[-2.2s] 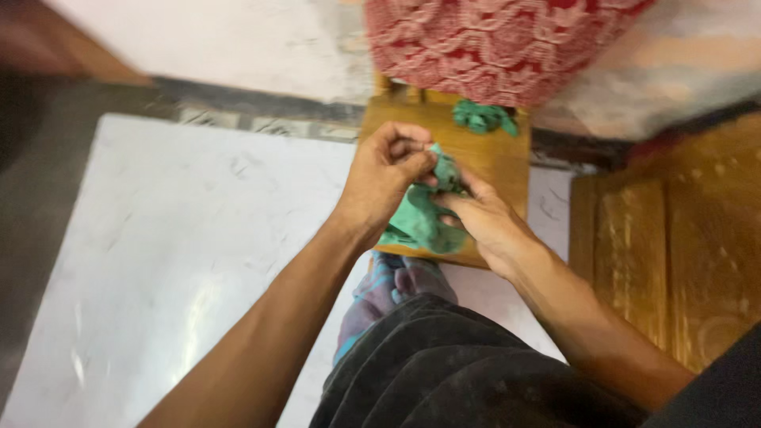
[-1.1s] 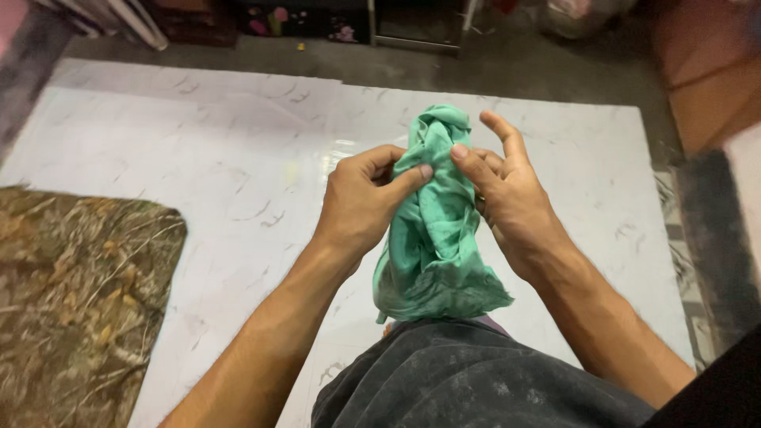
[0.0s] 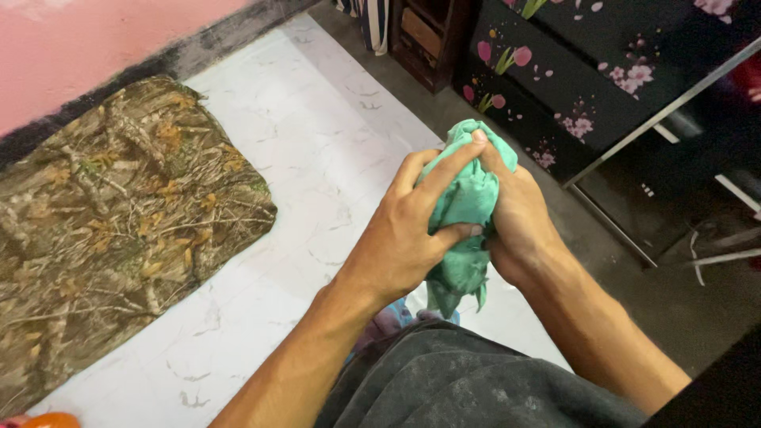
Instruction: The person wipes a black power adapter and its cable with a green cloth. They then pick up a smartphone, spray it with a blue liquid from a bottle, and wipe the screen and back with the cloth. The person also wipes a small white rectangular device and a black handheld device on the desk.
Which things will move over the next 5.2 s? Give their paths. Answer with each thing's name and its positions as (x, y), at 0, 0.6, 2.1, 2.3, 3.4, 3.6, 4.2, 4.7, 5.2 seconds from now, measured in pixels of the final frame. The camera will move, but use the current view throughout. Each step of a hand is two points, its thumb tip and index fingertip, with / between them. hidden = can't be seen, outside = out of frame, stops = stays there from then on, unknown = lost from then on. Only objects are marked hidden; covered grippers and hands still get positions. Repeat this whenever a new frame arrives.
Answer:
green cloth: (465, 208) (450, 254) (471, 65) (462, 20) outside outside outside outside outside
left hand: (477, 235)/(479, 141) (446, 227)/(427, 206) (480, 49)/outside outside outside outside outside outside outside
right hand: (487, 134)/(455, 152) (475, 202)/(449, 178) (481, 50)/(453, 71) outside outside outside outside outside outside

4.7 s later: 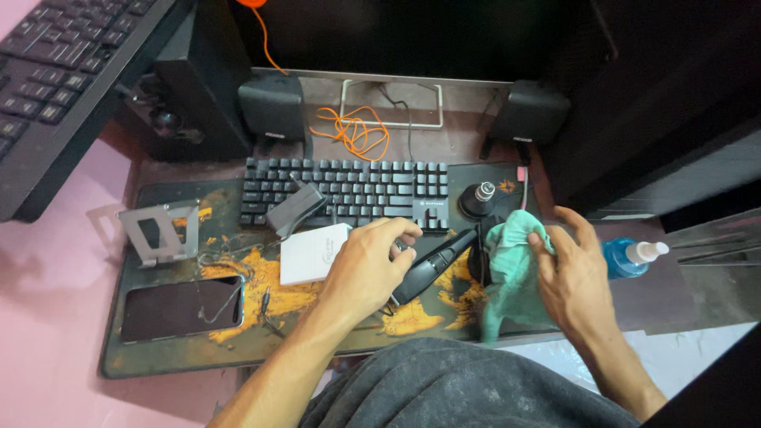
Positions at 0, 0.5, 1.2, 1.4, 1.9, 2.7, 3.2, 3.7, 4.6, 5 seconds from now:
green cloth: (514, 271) (413, 263) (398, 258) (379, 250) (366, 255) (301, 233) (322, 206) (395, 285) outside outside
black power adapter with cable: (295, 209) (295, 209) (295, 209) (295, 209) (295, 209) (311, 186) (359, 158) (452, 231) (496, 319) (520, 342)
left hand: (413, 251)/(417, 231) (419, 237)/(429, 195) (388, 204)/(367, 212) (365, 195)/(349, 207) (314, 190)/(315, 186) (258, 182)/(248, 157) (235, 146)/(233, 106) (320, 228)/(336, 185) (424, 368)/(462, 327) (438, 385)/(482, 346)
right hand: (532, 236)/(538, 229) (424, 222)/(419, 219) (406, 205)/(398, 217) (379, 213)/(381, 198) (357, 220)/(359, 215) (298, 194)/(309, 192) (330, 169)/(342, 147) (419, 245)/(439, 220) outside/(532, 403) outside

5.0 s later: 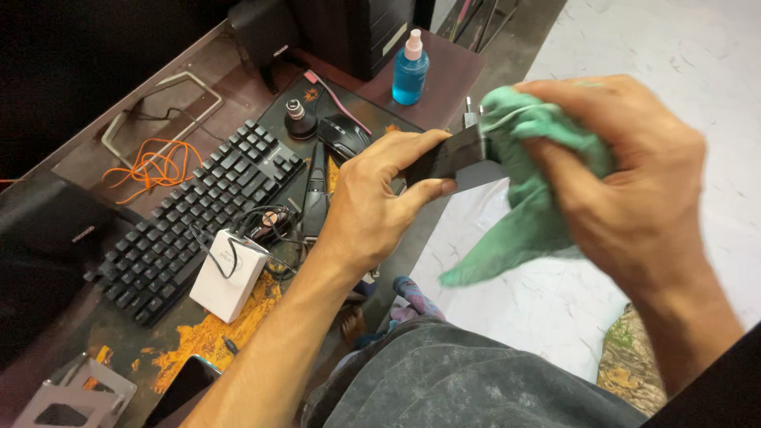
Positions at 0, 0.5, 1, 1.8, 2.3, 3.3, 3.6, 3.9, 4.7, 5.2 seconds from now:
green cloth: (535, 184) (551, 190) (566, 213) (579, 177) (584, 164) (579, 180) (525, 220) (563, 209) (547, 203) (495, 219)
black power adapter with cable: (458, 160) (457, 165) (473, 167) (505, 190) (510, 179) (491, 142) (479, 129) (473, 140) (471, 163) (474, 163)
left hand: (451, 189)/(443, 135) (441, 191)/(441, 141) (454, 200)/(461, 146) (478, 217)/(493, 164) (481, 206)/(491, 154) (463, 143)/(486, 161) (459, 132)/(481, 150) (450, 137)/(469, 158) (441, 147)/(479, 167) (462, 145)/(480, 164)
right hand: (533, 135)/(529, 95) (558, 151)/(549, 120) (572, 183)/(566, 161) (578, 168)/(552, 134) (583, 147)/(566, 109) (606, 123)/(604, 85) (531, 183)/(516, 153) (570, 175)/(556, 150) (552, 168)/(555, 141) (495, 186)/(500, 150)

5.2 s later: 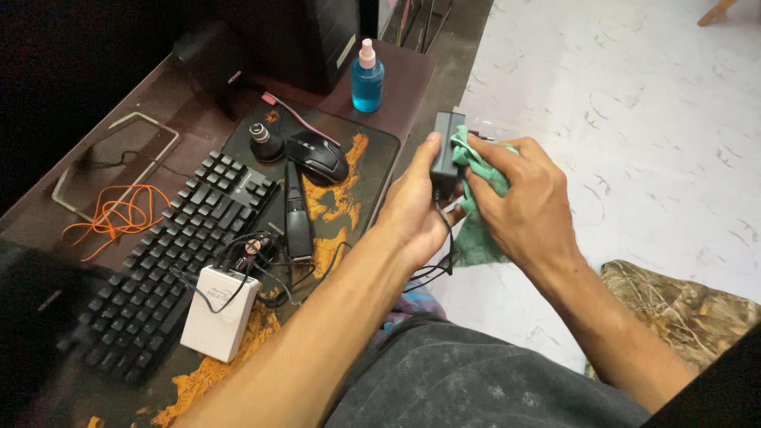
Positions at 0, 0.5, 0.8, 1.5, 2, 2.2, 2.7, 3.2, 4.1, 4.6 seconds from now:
green cloth: (478, 202) (486, 224) (483, 217) (514, 215) (483, 213) (514, 243) (504, 251) (480, 201) (483, 231) (495, 203)
black power adapter with cable: (447, 152) (447, 163) (441, 144) (450, 128) (434, 150) (432, 150) (421, 162) (451, 172) (435, 164) (471, 197)
left hand: (433, 137)/(454, 152) (424, 148)/(454, 166) (416, 128)/(456, 139) (444, 120)/(456, 144) (452, 136)/(438, 145) (455, 136)/(415, 151) (446, 144)/(439, 153) (430, 141)/(466, 147) (409, 128)/(450, 140) (451, 140)/(509, 173)
right hand: (473, 170)/(471, 134) (477, 177)/(480, 152) (474, 173)/(473, 147) (508, 191)/(504, 158) (472, 209)/(460, 188) (499, 204)/(492, 187) (489, 230)/(462, 209) (481, 190)/(468, 152) (479, 233)/(458, 203) (496, 168)/(492, 138)

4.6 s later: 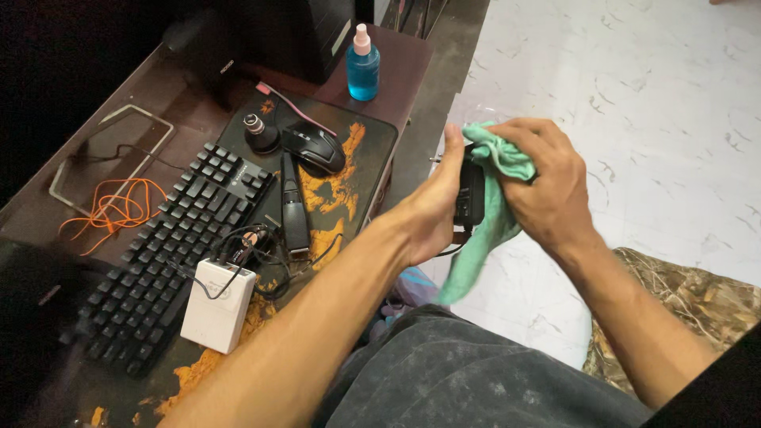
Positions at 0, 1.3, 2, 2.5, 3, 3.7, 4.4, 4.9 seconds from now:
green cloth: (493, 196) (499, 195) (531, 178) (509, 189) (488, 245) (499, 231) (520, 205) (508, 178)
black power adapter with cable: (468, 190) (463, 156) (469, 161) (469, 178) (431, 138) (436, 136) (497, 166) (474, 153)
left hand: (448, 131)/(507, 165) (490, 182)/(445, 144) (470, 193)/(451, 144) (452, 149)/(479, 160) (407, 126)/(433, 127) (444, 125)/(421, 119) (506, 204)/(472, 114) (483, 179)/(459, 96)
right hand: (495, 160)/(490, 129) (506, 193)/(481, 157) (547, 167)/(515, 130) (518, 164)/(502, 122) (496, 214)/(467, 183) (502, 189)/(488, 174) (563, 172)/(525, 130) (519, 209)/(479, 170)

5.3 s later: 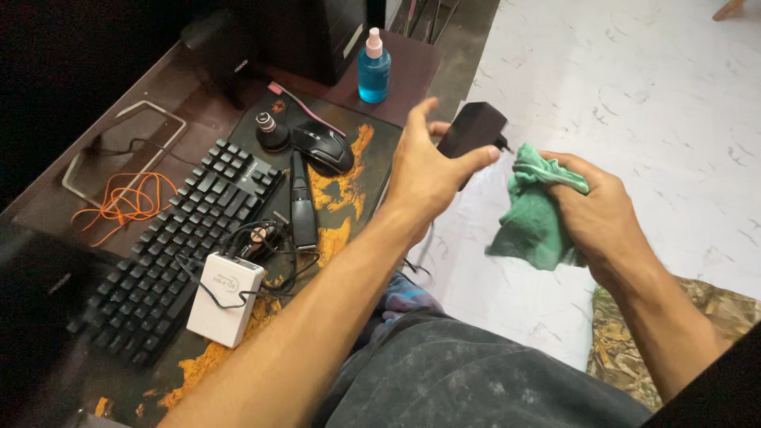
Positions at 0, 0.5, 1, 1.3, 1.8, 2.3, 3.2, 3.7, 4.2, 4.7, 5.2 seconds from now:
green cloth: (535, 212) (493, 181) (473, 207) (467, 217) (505, 186) (464, 214) (454, 236) (472, 259) (478, 258) (474, 177) (477, 220)
black power adapter with cable: (472, 137) (449, 134) (437, 115) (429, 108) (410, 119) (418, 109) (401, 61) (358, 30) (362, 45) (431, 72) (387, 94)
left hand: (489, 158)/(432, 103) (446, 109)/(477, 127) (429, 87)/(435, 91) (428, 86)/(397, 94) (433, 95)/(392, 105) (420, 90)/(404, 100) (396, 36)/(415, 44) (344, 2)/(374, 5) (358, 18)/(364, 26) (429, 63)/(380, 52) (379, 72)/(387, 71)
right hand: (546, 176)/(530, 161) (497, 151)/(504, 118) (489, 156)/(469, 152) (461, 186)/(456, 198) (540, 140)/(501, 160) (456, 187)/(450, 174) (444, 207)/(435, 180) (468, 223)/(458, 221) (473, 226)/(467, 228) (465, 140)/(462, 113) (467, 185)/(458, 182)

